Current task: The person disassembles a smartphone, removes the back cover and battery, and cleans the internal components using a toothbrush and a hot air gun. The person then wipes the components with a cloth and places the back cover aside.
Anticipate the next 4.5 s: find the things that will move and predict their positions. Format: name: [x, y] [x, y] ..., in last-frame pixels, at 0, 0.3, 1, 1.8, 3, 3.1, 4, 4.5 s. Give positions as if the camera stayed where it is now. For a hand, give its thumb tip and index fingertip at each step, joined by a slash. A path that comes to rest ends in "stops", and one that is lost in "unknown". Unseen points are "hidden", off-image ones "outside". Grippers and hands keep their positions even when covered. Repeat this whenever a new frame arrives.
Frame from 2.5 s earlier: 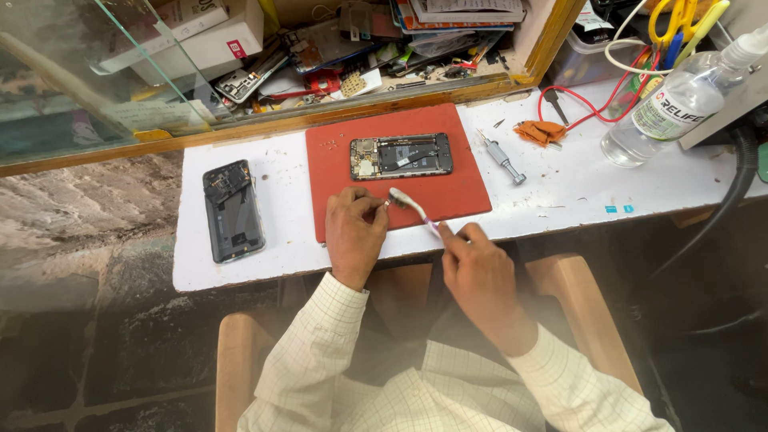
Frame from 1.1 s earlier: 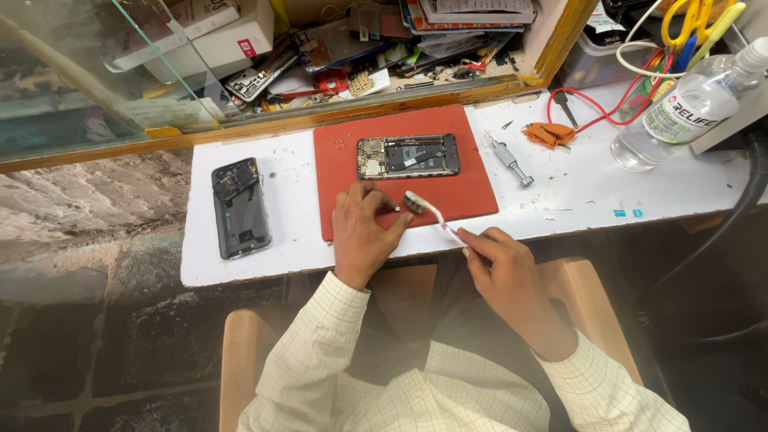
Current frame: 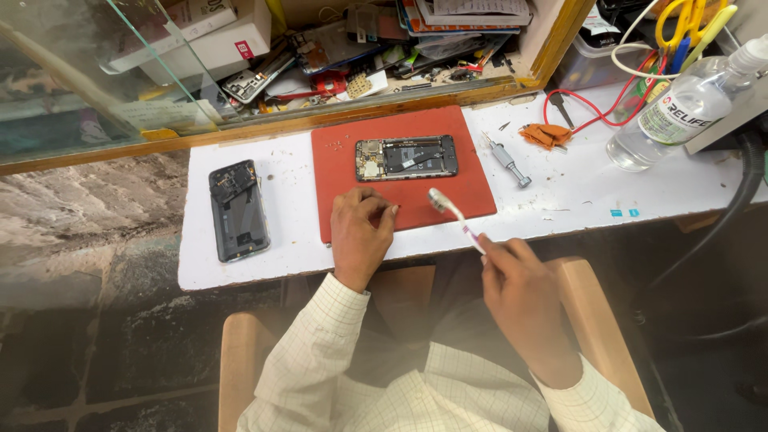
white and purple toothbrush: [472, 235] [455, 237] [422, 237] [510, 203] [542, 162] stops
left hand: [394, 209]/[388, 209] [391, 208]/[391, 206] [387, 211]/[389, 205] [382, 212]/[385, 206] [401, 202]/[402, 196] [400, 202]/[401, 194] [399, 203]/[400, 192] [397, 209]/[403, 204]
right hand: [486, 263]/[478, 239] [469, 262]/[462, 238] [438, 270]/[432, 240] [525, 229]/[518, 209] [557, 156]/[562, 143] [556, 155]/[562, 145] stops

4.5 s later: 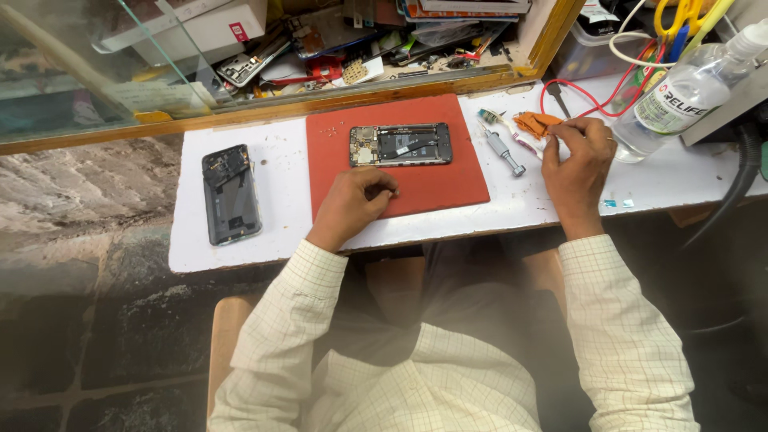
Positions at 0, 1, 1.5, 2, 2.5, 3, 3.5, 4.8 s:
orange cloth: [539, 124] [473, 190] [479, 214] [490, 227] [477, 240] [504, 217] outside [700, 66]
left hand: [387, 192]/[393, 188] [473, 216]/[459, 180] [458, 218]/[464, 204] [469, 219]/[470, 218] [461, 201]/[469, 225] [489, 204]/[483, 215] [423, 254]/[417, 273] [404, 251]/[398, 259]
right hand: [549, 142]/[550, 135] [491, 194]/[492, 177] [476, 227]/[484, 199] [485, 244]/[493, 215] [487, 234]/[480, 228] [514, 211]/[513, 203] outside [736, 53]/[727, 47]

